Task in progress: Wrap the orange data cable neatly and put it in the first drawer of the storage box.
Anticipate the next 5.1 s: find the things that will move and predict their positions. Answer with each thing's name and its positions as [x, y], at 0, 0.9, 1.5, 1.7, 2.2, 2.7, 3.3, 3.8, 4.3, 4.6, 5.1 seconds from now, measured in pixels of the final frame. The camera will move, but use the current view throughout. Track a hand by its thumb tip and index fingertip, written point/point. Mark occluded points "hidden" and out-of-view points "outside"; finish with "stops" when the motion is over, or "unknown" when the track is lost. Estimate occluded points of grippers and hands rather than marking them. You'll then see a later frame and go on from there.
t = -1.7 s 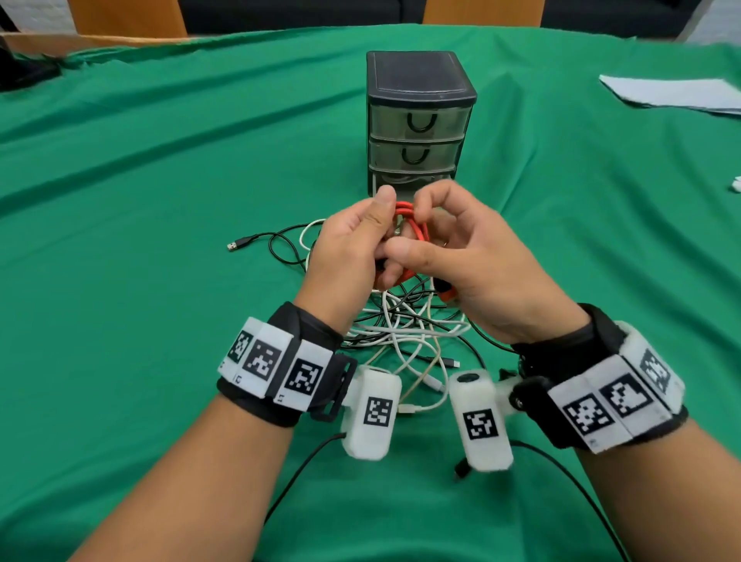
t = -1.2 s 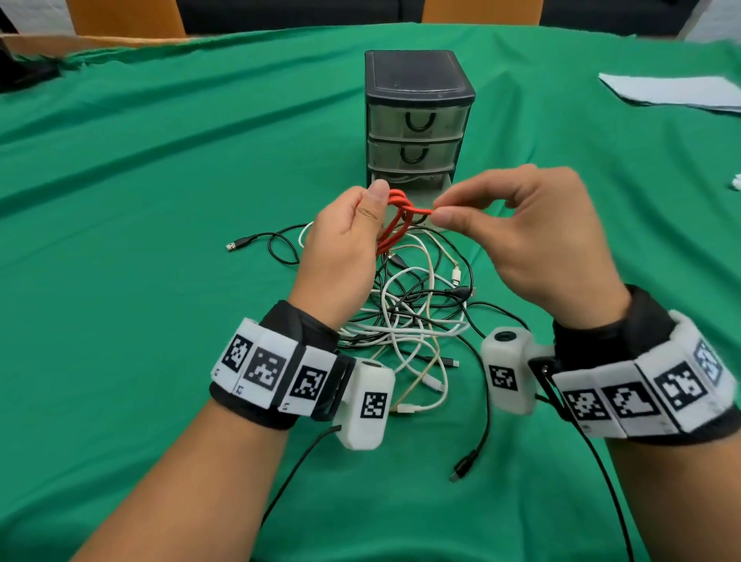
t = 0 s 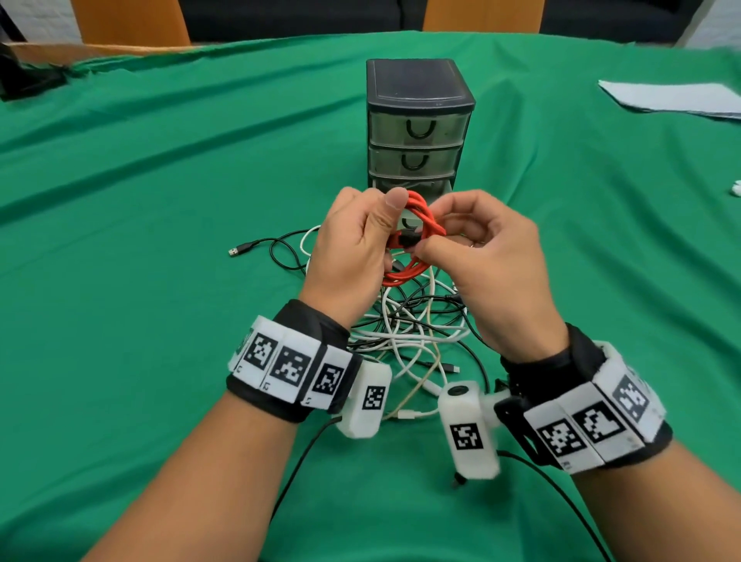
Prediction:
orange data cable: [413, 235] [408, 251] [401, 254] [408, 253] [415, 259] [423, 187] [408, 200] [403, 204] [386, 200] [389, 192] [397, 196]
left hand: [396, 180]/[406, 228] [402, 173]/[399, 241] [353, 169]/[427, 223] [430, 220]/[423, 241] [394, 210]/[403, 219] [387, 226]/[382, 191] [390, 245]/[389, 204] [391, 244]/[394, 207] [390, 243]/[392, 206] [390, 243]/[391, 206] [372, 203]/[384, 198]
right hand: [417, 250]/[426, 219] [417, 263]/[414, 217] [396, 267]/[411, 214] [405, 269]/[417, 227] [429, 255]/[435, 234] [438, 182]/[459, 172] [422, 194]/[423, 185] [426, 184]/[419, 191] [403, 204]/[403, 210] [409, 205]/[407, 212] [394, 176]/[392, 182]

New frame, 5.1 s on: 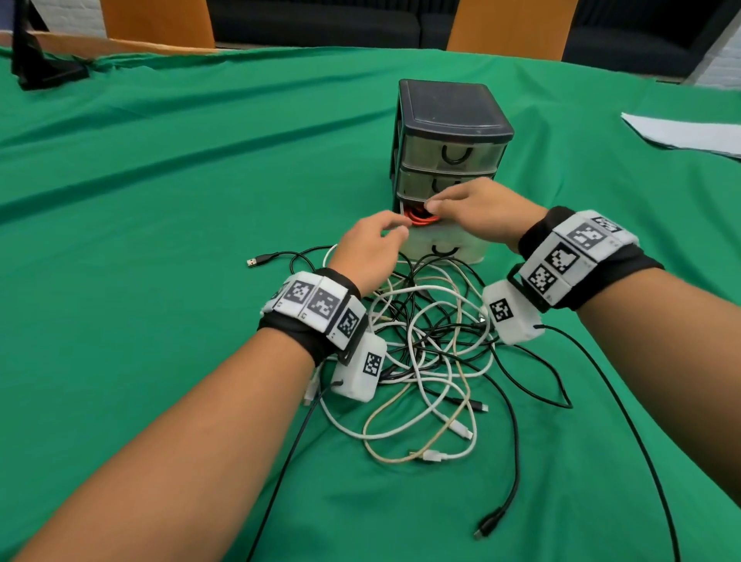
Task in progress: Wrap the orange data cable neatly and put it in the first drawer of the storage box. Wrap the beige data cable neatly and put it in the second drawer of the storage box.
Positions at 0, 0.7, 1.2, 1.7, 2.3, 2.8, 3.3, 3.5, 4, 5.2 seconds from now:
beige data cable: [419, 401] [419, 401] [419, 401] [434, 392] [454, 275] [447, 240] [502, 228] [497, 214] [423, 212] [436, 330]
tangle of black and white cables: [421, 330] [421, 330] [421, 330] [421, 330] [431, 330] [417, 356] [419, 343] [424, 340] [427, 355] [409, 341]
left hand: [403, 227]/[415, 222] [391, 322]/[397, 310] [391, 334]/[393, 289] [419, 318]/[413, 278] [414, 329]/[424, 338] [395, 258]/[380, 304] [424, 316]/[369, 354] [407, 304]/[403, 314] [383, 258]/[408, 280] [424, 356]/[422, 333]
right hand: [427, 201]/[422, 206] [435, 308]/[422, 297] [453, 341]/[464, 333] [451, 400]/[448, 386] [492, 270]/[501, 262] [506, 256]/[511, 265] [593, 190]/[609, 192] [576, 199]/[590, 192] [456, 329]/[456, 298] [459, 363]/[461, 338]

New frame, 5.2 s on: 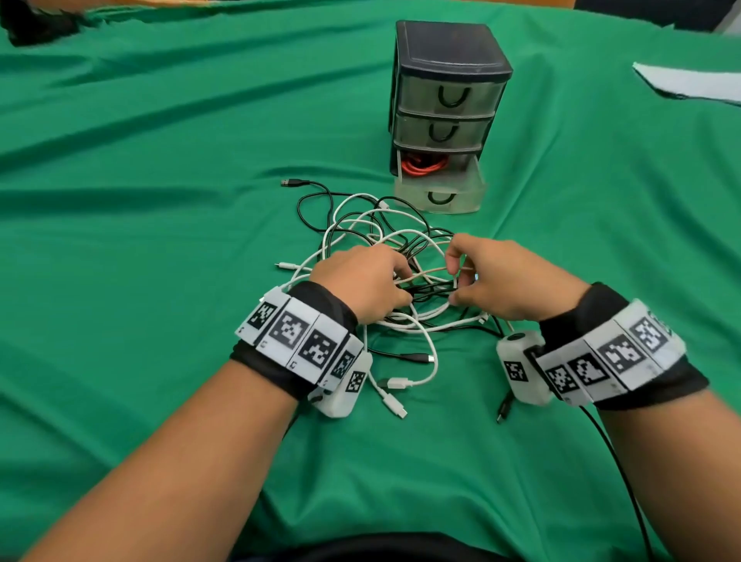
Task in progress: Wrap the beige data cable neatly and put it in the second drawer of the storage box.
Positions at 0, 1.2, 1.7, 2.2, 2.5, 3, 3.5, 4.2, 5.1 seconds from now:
beige data cable: [431, 273] [473, 204] [386, 136] [377, 125] [353, 138] [386, 178] [440, 196] [595, 46] [427, 204]
tangle of black and white cables: [403, 278] [413, 270] [413, 284] [413, 284] [413, 284] [415, 293] [410, 279] stops
left hand: [417, 291]/[416, 273] [418, 270]/[398, 259] [419, 182]/[424, 239] [394, 168]/[392, 229] [371, 156]/[377, 213] [423, 198]/[428, 215] [434, 271]/[436, 229] [416, 231]/[408, 230] [428, 216]/[438, 189]
right hand: [450, 300]/[453, 275] [501, 264]/[492, 208] [481, 206]/[466, 199] [414, 275]/[434, 245] [406, 276]/[426, 258] [419, 294]/[409, 273] [447, 203]/[440, 227] [683, 29]/[673, 138] [435, 199]/[427, 197]

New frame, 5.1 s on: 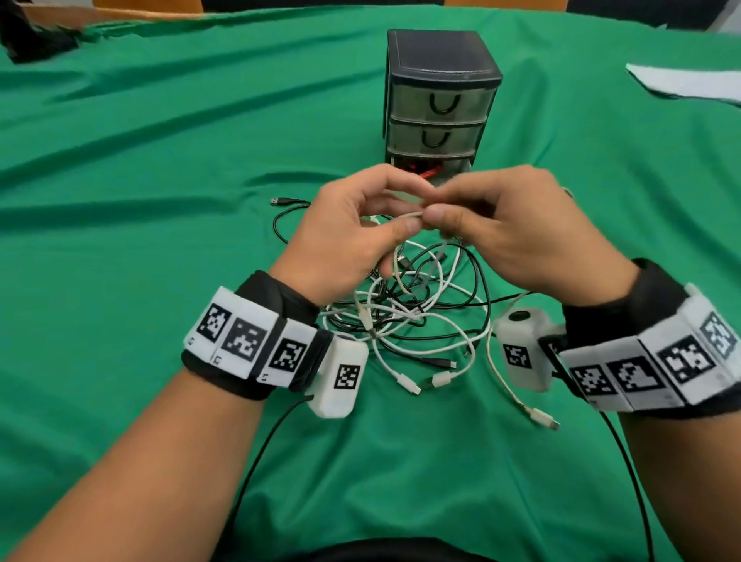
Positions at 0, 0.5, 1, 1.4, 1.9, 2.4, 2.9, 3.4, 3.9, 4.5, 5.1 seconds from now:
beige data cable: [417, 213] [418, 199] [413, 205] [429, 177] [422, 175] [431, 195] [436, 186] [369, 230] [407, 243] [447, 218] [342, 176]
left hand: [419, 225]/[427, 198] [390, 203]/[410, 218] [387, 231]/[403, 219] [399, 212]/[412, 226] [369, 174]/[363, 206] [403, 198]/[421, 219] [453, 180]/[456, 242] [372, 81]/[390, 121] [431, 174]/[391, 240] [449, 176]/[421, 263] [350, 117]/[370, 144]
right hand: [425, 208]/[417, 206] [441, 197]/[442, 200] [428, 213]/[419, 205] [453, 178]/[446, 180] [462, 252]/[472, 184] [429, 213]/[413, 208] [430, 191]/[438, 242] [388, 260]/[397, 302] [402, 258]/[412, 281] [433, 189]/[434, 214] [385, 288]/[387, 314]

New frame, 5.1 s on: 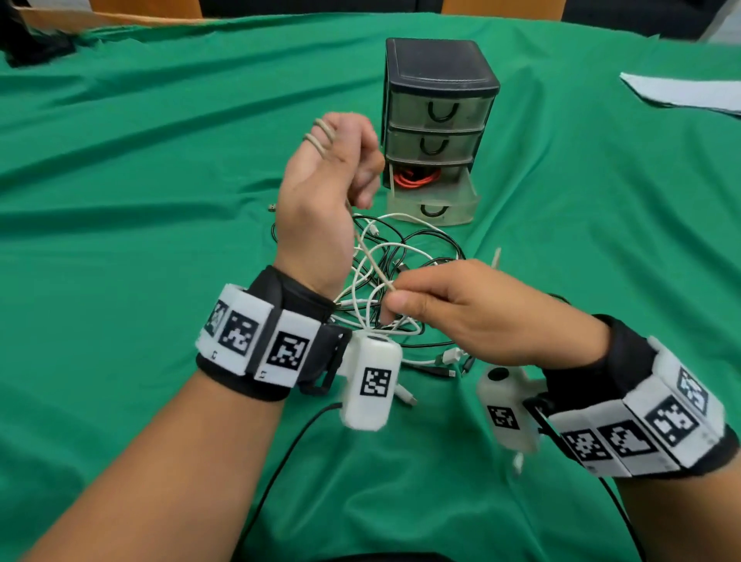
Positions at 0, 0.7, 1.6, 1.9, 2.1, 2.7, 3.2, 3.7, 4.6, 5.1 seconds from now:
beige data cable: [342, 185] [439, 215] [359, 165] [394, 202] [434, 262] [413, 230] [417, 227] [447, 217] [448, 227] [411, 231]
left hand: [350, 127]/[370, 154] [448, 214]/[429, 305] [391, 156]/[399, 176] [437, 208]/[417, 240] [451, 223]/[403, 287] [444, 227]/[371, 266] [430, 242]/[392, 276] [470, 238]/[448, 288] [442, 208]/[401, 289] [430, 182]/[393, 269]
right hand: [384, 297]/[386, 323] [446, 204]/[437, 210] [393, 297]/[406, 323] [413, 280]/[430, 300] [430, 274]/[420, 277] [478, 229]/[485, 226] [460, 243]/[455, 218] [445, 198]/[447, 222] [440, 232]/[457, 224] [427, 207]/[416, 221]

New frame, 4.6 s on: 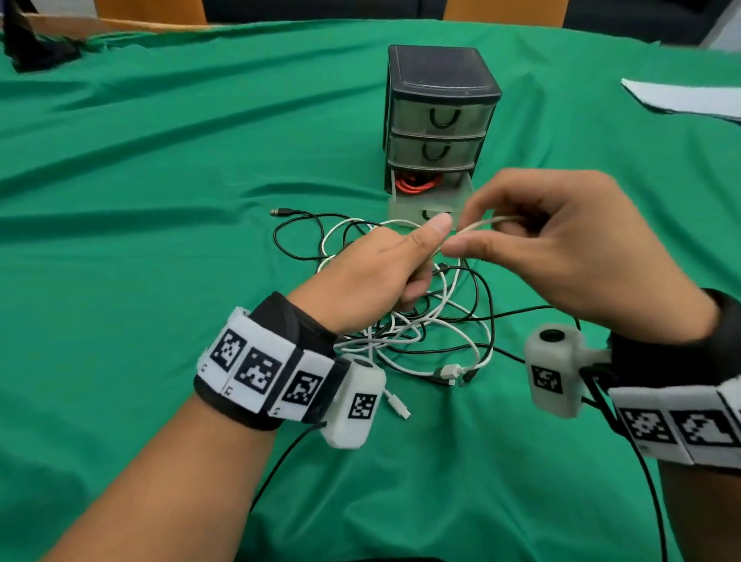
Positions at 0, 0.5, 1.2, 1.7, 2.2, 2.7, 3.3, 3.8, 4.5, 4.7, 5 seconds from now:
beige data cable: [449, 235] [412, 240] [433, 225] [432, 233] [422, 243] [419, 246] [419, 250] [413, 258] [389, 241] stops
left hand: [443, 216]/[402, 297] [432, 191]/[394, 278] [420, 180]/[392, 268] [415, 173]/[385, 225] [397, 181]/[384, 229] [389, 180]/[386, 230] [397, 183]/[388, 234] [395, 189]/[388, 240] [357, 174]/[356, 224] stops
right hand: [442, 241]/[458, 233] [428, 216]/[417, 229] [416, 189]/[410, 206] [414, 199]/[419, 213] [443, 200]/[420, 207] [436, 206]/[419, 206] [417, 270]/[434, 208] [395, 281]/[423, 226] [457, 183]/[451, 184] [459, 180]/[493, 188] [395, 299]/[428, 267]

